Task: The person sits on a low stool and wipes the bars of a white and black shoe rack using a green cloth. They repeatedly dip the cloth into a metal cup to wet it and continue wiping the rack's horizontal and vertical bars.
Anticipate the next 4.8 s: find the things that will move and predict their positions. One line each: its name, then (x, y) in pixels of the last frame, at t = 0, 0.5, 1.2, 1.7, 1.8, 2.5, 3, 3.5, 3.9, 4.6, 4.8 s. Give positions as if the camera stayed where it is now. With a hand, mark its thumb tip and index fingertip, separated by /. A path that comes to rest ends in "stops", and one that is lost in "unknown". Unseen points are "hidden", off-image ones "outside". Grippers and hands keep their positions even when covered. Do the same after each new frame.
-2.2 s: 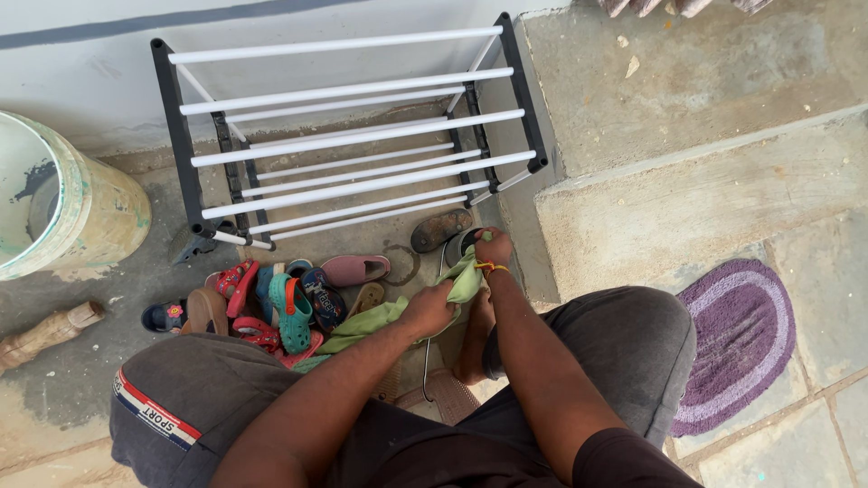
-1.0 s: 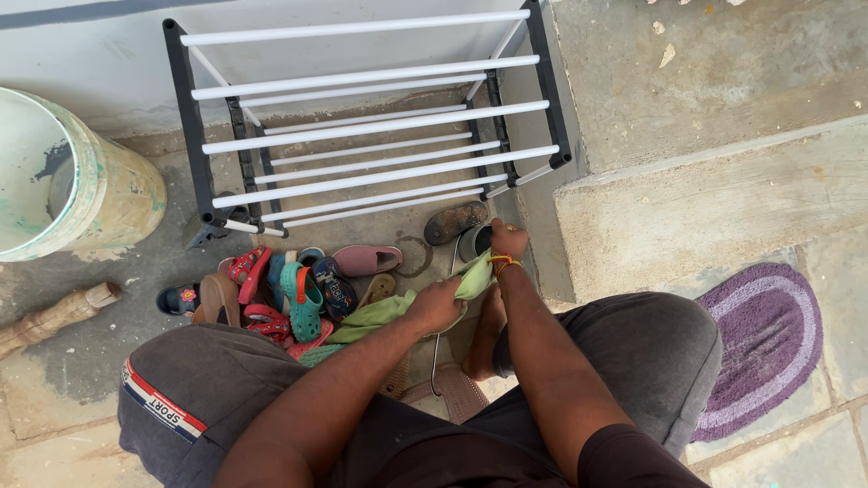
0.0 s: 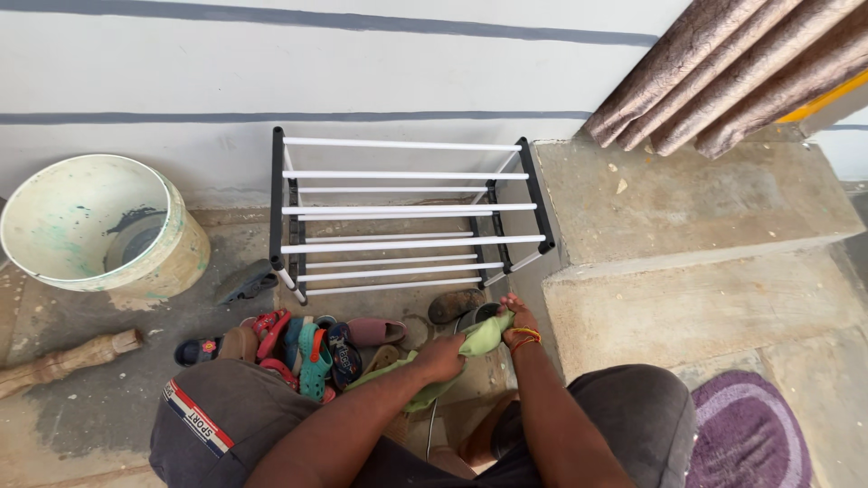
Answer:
green cloth: (480, 336) (475, 341) (458, 363) (445, 368) (450, 368) (439, 335) (420, 308) (421, 301) (352, 334) (380, 301) (455, 292)
left hand: (465, 360)/(461, 344) (462, 362)/(458, 349) (468, 332)/(449, 327) (412, 333)/(411, 336) (433, 350)/(423, 349) (426, 321)/(414, 305) (449, 345)/(462, 314) (424, 299)/(402, 294) (317, 267)/(286, 245) (363, 279)/(317, 239) (450, 341)/(418, 298)
right hand: (509, 292)/(508, 287) (508, 288)/(507, 298) (492, 306)/(494, 294) (508, 277)/(489, 287) (494, 295)/(476, 299) (492, 292)/(505, 276) (442, 286)/(422, 286) (432, 247)/(455, 217) (341, 248)/(332, 228) (441, 247)/(431, 234) (505, 242)/(497, 225)

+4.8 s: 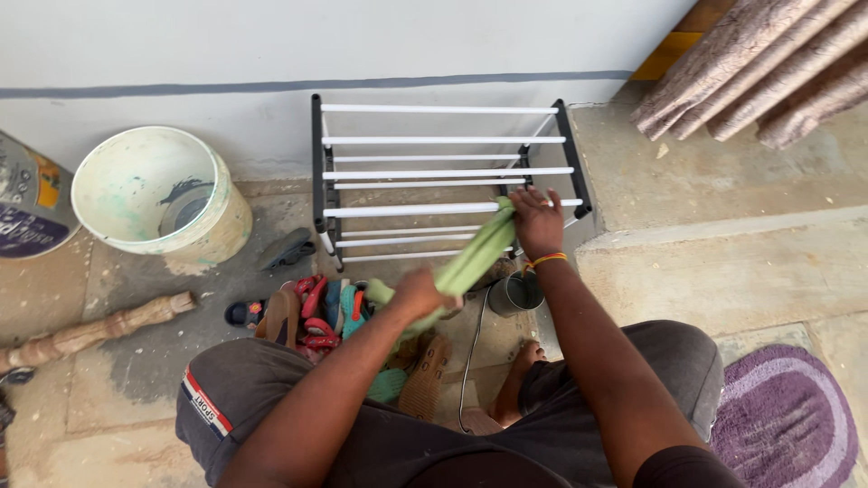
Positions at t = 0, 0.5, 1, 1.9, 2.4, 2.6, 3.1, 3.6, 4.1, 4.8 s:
green cloth: (468, 260) (479, 269) (370, 299) (476, 272) (516, 252) (507, 250) (505, 248) (447, 240) (495, 248) (364, 238)
left hand: (461, 307)/(432, 266) (469, 311)/(456, 303) (394, 323)/(371, 304) (460, 332)/(452, 295) (503, 302)/(498, 281) (495, 305)/(492, 280) (491, 292)/(484, 272) (475, 303)/(470, 282) (470, 294)/(461, 274) (393, 296)/(394, 291)
right hand: (518, 212)/(511, 195) (517, 212)/(517, 196) (350, 219)/(341, 202) (555, 205)/(551, 190) (555, 185)/(571, 167) (542, 185)/(571, 168) (532, 172)/(550, 148) (417, 188)/(419, 162) (539, 182)/(538, 171) (347, 182)/(342, 167)

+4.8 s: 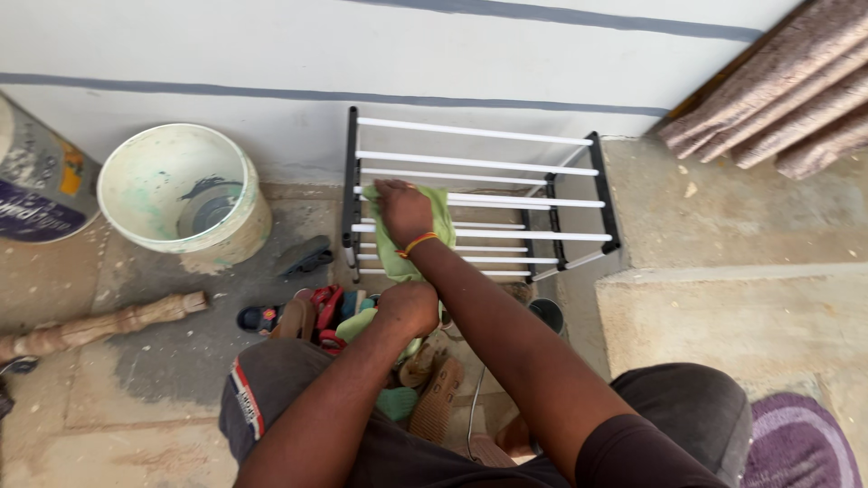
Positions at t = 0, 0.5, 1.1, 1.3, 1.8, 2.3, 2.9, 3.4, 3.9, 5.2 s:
green cloth: (396, 258) (416, 253) (531, 270) (523, 273) (534, 270) (528, 267) (453, 254) (430, 256) (502, 261) (530, 238)
left hand: (423, 319)/(424, 313) (429, 323)/(417, 308) (497, 330)/(489, 300) (494, 333)/(485, 309) (519, 310)/(501, 291) (516, 330)/(506, 322) (482, 352)/(462, 327) (469, 347)/(455, 324) (479, 326)/(470, 309) (504, 296)/(497, 277)
right hand: (382, 200)/(378, 185) (414, 204)/(404, 189) (585, 214)/(580, 198) (568, 216)/(565, 203) (627, 186)/(623, 177) (554, 172)/(577, 156) (408, 164)/(409, 154) (378, 166)/(376, 159) (527, 176)/(523, 168) (563, 148)/(585, 128)

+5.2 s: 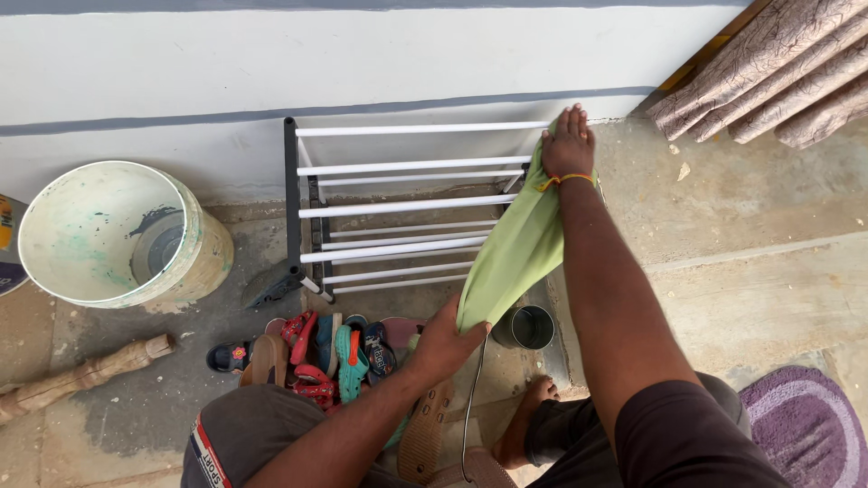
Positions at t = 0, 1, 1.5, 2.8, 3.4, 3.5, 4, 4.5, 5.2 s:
green cloth: (515, 247) (479, 239) (506, 251) (345, 239) (359, 248) (354, 252) (353, 274) (351, 266) (388, 326)
left hand: (488, 327)/(480, 303) (470, 338)/(457, 308) (475, 341)/(465, 313) (437, 335)/(431, 327) (440, 364)/(441, 336) (441, 367)/(439, 345) (441, 358)/(436, 334) (431, 347)/(428, 326) (435, 389)/(433, 379)
right hand: (547, 135)/(570, 110) (478, 155)/(478, 122) (556, 150)/(586, 132) (278, 146)/(278, 112) (300, 301)/(281, 260) (303, 303)/(283, 263) (274, 173)/(284, 129) (285, 166)/(294, 123) (357, 285)/(314, 276)

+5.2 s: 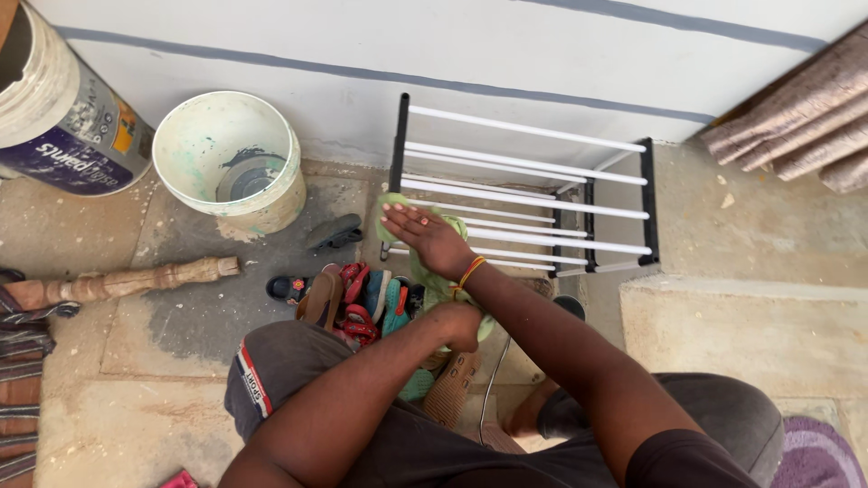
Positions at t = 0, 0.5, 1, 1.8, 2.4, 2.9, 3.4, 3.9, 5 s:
green cloth: (434, 275) (435, 275) (393, 271) (392, 277) (498, 265) (537, 268) (536, 264) (492, 266) (393, 213)
left hand: (463, 343)/(462, 336) (454, 360)/(447, 349) (416, 325)/(417, 319) (412, 328)/(415, 321) (467, 303)/(461, 281) (497, 292)/(494, 268) (490, 293)/(486, 271) (479, 284)/(468, 259) (413, 243)/(393, 223)
right hand: (417, 231)/(384, 213) (463, 238)/(446, 230) (391, 233)/(390, 219) (382, 239)/(391, 236) (572, 251)/(551, 247) (602, 246)/(603, 245) (608, 241)/(607, 245) (531, 239)/(532, 238) (385, 142)/(364, 117)

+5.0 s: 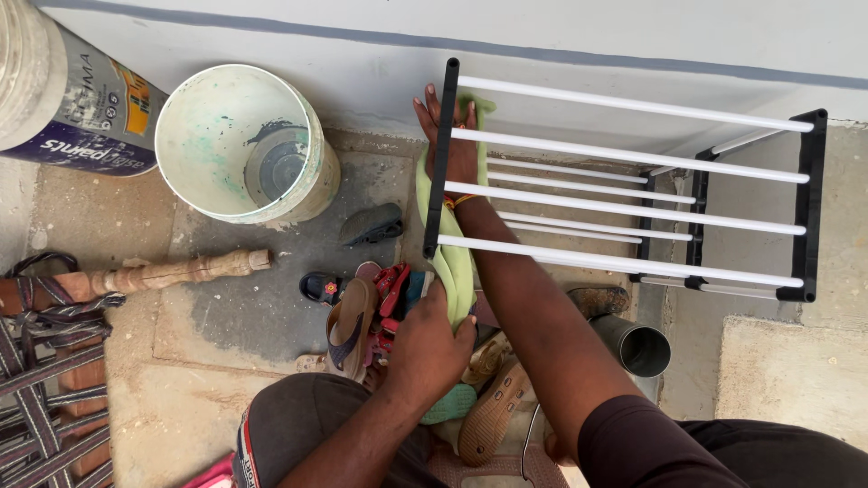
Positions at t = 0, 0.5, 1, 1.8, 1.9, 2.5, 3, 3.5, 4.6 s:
green cloth: (450, 251) (456, 233) (459, 233) (452, 231) (454, 231) (541, 285) (628, 272) (630, 257) (497, 302)
left hand: (472, 321)/(447, 285) (482, 334)/(459, 303) (481, 327)/(462, 294) (480, 325)/(456, 288) (480, 322)/(457, 292) (537, 368)/(516, 346) (605, 356)/(591, 318) (591, 340)/(584, 311) (522, 386)/(500, 371)
right hand: (447, 130)/(420, 98) (444, 177)/(463, 174) (451, 130)/(450, 116) (439, 129)/(440, 108) (442, 139)/(440, 128) (626, 193)/(656, 183) (708, 161)/(746, 143) (704, 160)/(747, 137) (481, 277)/(472, 253)

